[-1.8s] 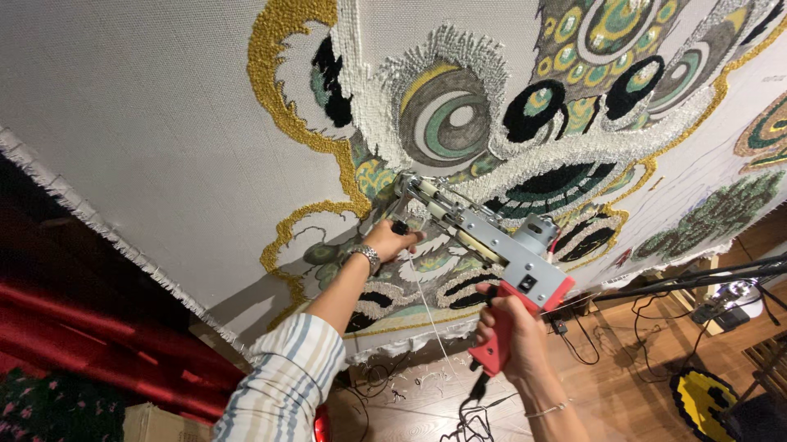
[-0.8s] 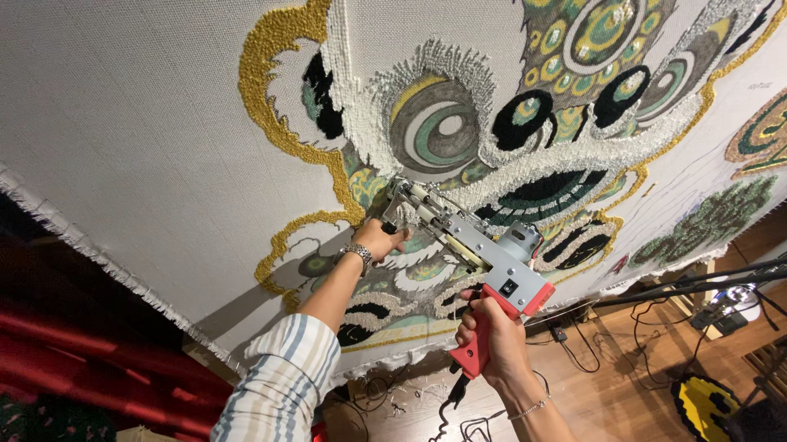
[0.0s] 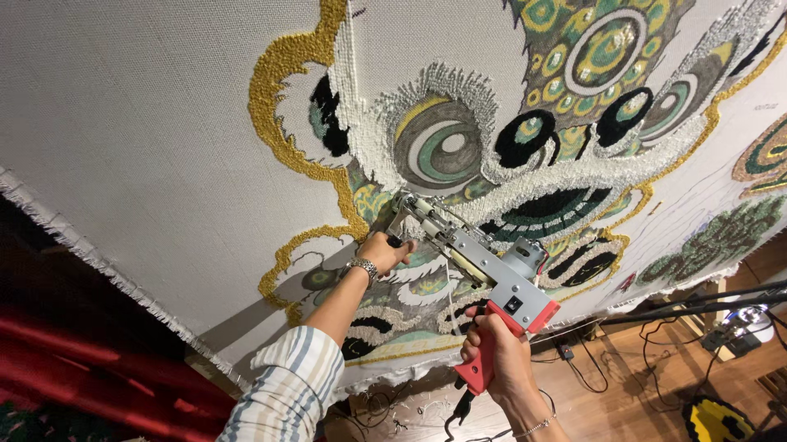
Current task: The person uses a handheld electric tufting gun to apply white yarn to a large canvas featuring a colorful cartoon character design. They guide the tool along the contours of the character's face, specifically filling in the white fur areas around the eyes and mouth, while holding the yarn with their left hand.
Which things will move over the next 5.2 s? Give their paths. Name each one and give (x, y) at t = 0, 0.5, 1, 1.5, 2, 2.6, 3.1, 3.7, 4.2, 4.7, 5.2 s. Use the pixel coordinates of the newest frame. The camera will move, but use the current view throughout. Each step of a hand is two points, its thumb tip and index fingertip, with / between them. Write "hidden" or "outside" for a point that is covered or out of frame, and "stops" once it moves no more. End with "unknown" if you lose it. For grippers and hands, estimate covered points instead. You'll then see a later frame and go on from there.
grey and red electric tufting gun: (487, 264) (488, 264) (490, 264) (493, 264) (487, 262) (487, 260) (488, 259) (490, 259) (523, 262) (590, 280) (551, 292)
strand of white yarn: (448, 289) (461, 288) hidden hidden hidden hidden hidden (413, 287) (474, 297) (484, 318) (450, 337)
left hand: (420, 241)/(401, 263) (421, 242)/(402, 258) (424, 241)/(387, 237) (426, 241)/(415, 259) (425, 235)/(418, 257) (426, 233)/(422, 250) (424, 233)/(420, 251) (428, 233)/(418, 252) (455, 246)/(449, 245) (496, 259)/(495, 265) (452, 284)/(457, 285)
right hand: (482, 319)/(471, 314) (485, 319)/(475, 316) (488, 320)/(478, 316) (488, 318)/(481, 316) (488, 319)/(484, 315) (489, 316)/(484, 314) (488, 318)/(482, 316) (491, 317)/(483, 315) (528, 318)/(518, 304) (602, 343)/(575, 321) (566, 351)/(541, 334)

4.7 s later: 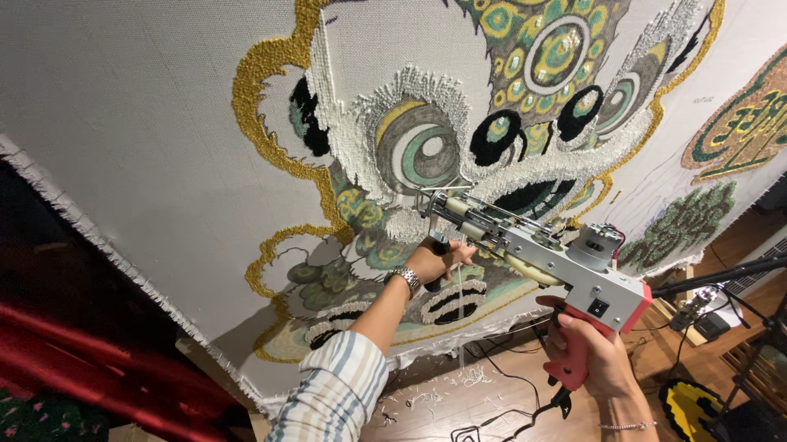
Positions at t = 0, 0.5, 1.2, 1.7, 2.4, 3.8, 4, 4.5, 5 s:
grey and red electric tufting gun: (553, 263) (520, 277) (507, 278) (504, 275) (494, 268) (462, 253) stops
strand of white yarn: (461, 307) (429, 328) (418, 336) (419, 337) (414, 331) (393, 319) (396, 320) (411, 311) (425, 302)
left hand: (469, 250)/(469, 256) (429, 277)/(435, 277) (421, 281)/(427, 284) (421, 282)/(418, 287) (413, 272)/(407, 282) (392, 249)/(384, 259) stops
right hand: (563, 317)/(540, 300) (533, 329)/(512, 316) (517, 328)/(497, 319) (515, 322)/(493, 317) (503, 314)/(482, 310) (457, 302)/(441, 298) (458, 304)/(443, 300) (459, 307)/(448, 305) (460, 307)/(450, 306)

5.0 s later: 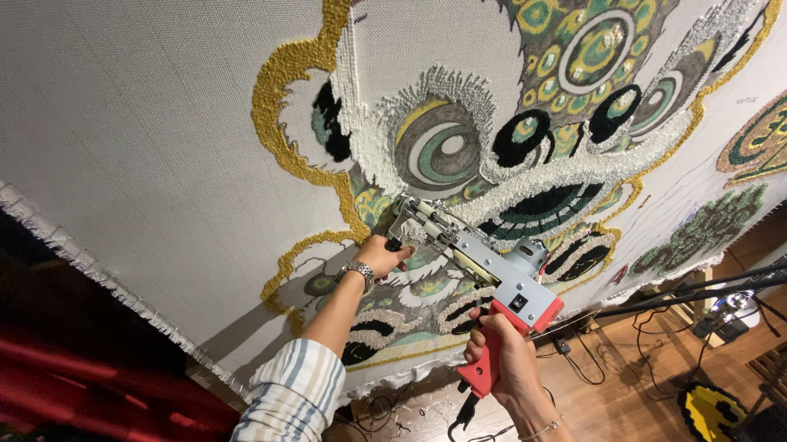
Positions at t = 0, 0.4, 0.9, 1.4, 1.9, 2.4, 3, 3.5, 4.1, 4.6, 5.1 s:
grey and red electric tufting gun: (489, 262) (490, 262) (492, 262) (492, 262) (492, 263) (492, 263) (491, 262) (491, 262) (491, 261) (494, 260) (509, 262)
strand of white yarn: (445, 309) (457, 302) (469, 293) (464, 299) (478, 292) (472, 294) (466, 297) hidden hidden hidden (487, 294)
left hand: (413, 250)/(400, 263) (414, 248)/(402, 262) (416, 247)/(403, 264) (417, 245)/(406, 259) (419, 244)/(407, 256) (419, 244)/(406, 259) (416, 242)/(391, 240) (419, 239)/(402, 249) (418, 238)/(404, 247) (419, 236)/(404, 246) (432, 246)/(429, 244)
right hand: (485, 318)/(475, 316) (485, 317)/(475, 317) (488, 317)/(476, 315) (486, 318)/(478, 315) (486, 316)/(479, 314) (487, 316)/(481, 315) (487, 317)/(483, 317) (487, 317)/(483, 315) (486, 316)/(480, 313) (488, 315)/(483, 312) (510, 319)/(503, 309)

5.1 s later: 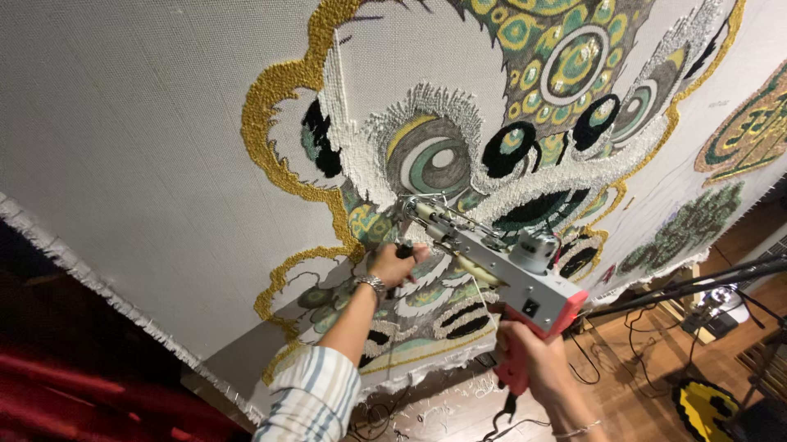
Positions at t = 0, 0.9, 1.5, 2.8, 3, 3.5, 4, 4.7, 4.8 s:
grey and red electric tufting gun: (502, 268) (565, 295) (561, 294) (425, 367) (419, 364) (463, 306) (536, 287) (555, 301) (549, 301)
strand of white yarn: (482, 301) (497, 347) (483, 347) (590, 124) (515, 249) (420, 372) (432, 379) (446, 372) (441, 362)
left hand: (426, 255)/(423, 254) (487, 292)/(489, 298) (470, 302)/(465, 309) (366, 378)/(365, 386) (360, 377)/(359, 391) (392, 336)/(394, 337) (448, 295)/(448, 290) (462, 300)/(460, 301) (457, 299)/(455, 300)
right hand: (505, 324)/(498, 314) (598, 360)/(583, 354) (504, 382)/(501, 375) (552, 98)/(539, 87) (536, 201)/(528, 191) (531, 351)/(512, 342) (578, 326)/(561, 323) (575, 343)/(571, 347) (569, 343)/(566, 349)

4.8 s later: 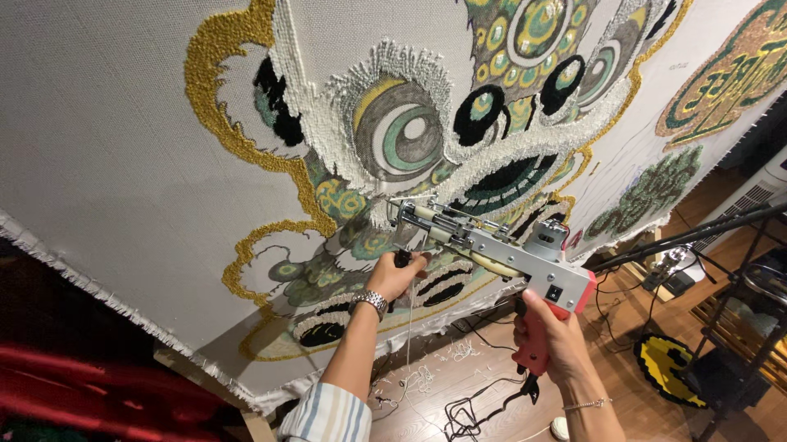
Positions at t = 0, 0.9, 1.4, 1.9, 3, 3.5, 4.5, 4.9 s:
grey and red electric tufting gun: (512, 255) (497, 252) (490, 246) (454, 239) (451, 238) (449, 243) (437, 244) (439, 245)
strand of white yarn: (409, 322) (399, 319) (393, 317) (370, 305) (393, 305) (411, 307) (391, 311) (401, 299)
left hand: (424, 260)/(423, 262) (412, 254)/(410, 264) (406, 248)/(403, 261) (381, 236)/(371, 246) (376, 231)/(366, 246) (377, 230)/(367, 244) (373, 224)/(353, 235) (376, 221)/(354, 234)
right hand: (529, 294)/(527, 301) (513, 289)/(506, 299) (506, 281)/(499, 292) (461, 277)/(443, 286) (445, 283)/(438, 293) (440, 290)/(440, 295) (436, 293)/(441, 290) (437, 294)/(443, 297)

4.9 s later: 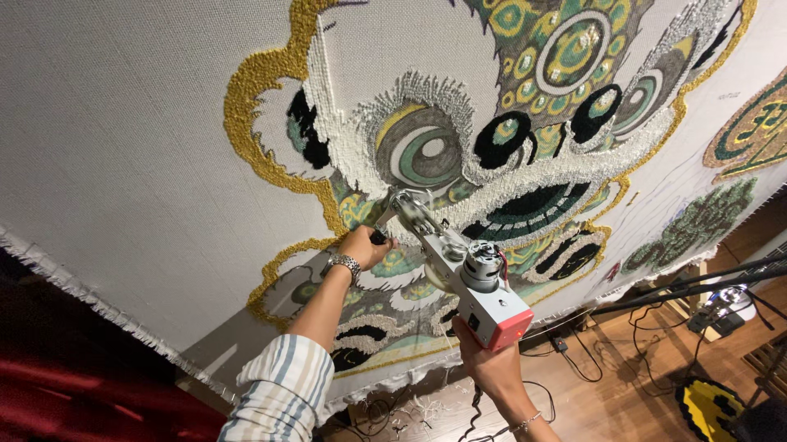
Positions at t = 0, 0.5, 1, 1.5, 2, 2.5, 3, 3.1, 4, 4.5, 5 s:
grey and red electric tufting gun: (460, 270) (459, 272) (473, 271) (538, 285) (530, 295) (520, 294) (513, 290) (511, 289) (481, 267) (478, 271) (475, 272)
strand of white yarn: (418, 322) (429, 331) (411, 314) (446, 323) (440, 340) (425, 337) (422, 337) (419, 336) (404, 327) (421, 317) (428, 317)
left hand: (398, 242)/(375, 253) (397, 243)/(371, 243) (410, 241)/(399, 245) (458, 260)/(461, 267) (452, 272)/(452, 283) (436, 283)/(438, 290) (428, 281)/(431, 286) (426, 279)/(429, 284) (409, 266)/(401, 264) (407, 256)/(396, 262) (409, 249)/(399, 258)
right hand: (457, 322)/(462, 324) (457, 325)/(463, 317) (469, 329)/(472, 331) (546, 341)/(533, 328) (540, 353)/(521, 337) (529, 351)/(511, 339) (518, 344)/(499, 333) (516, 341)/(496, 331) (480, 318)/(467, 312) (473, 320)/(466, 323) (471, 323)/(468, 321)

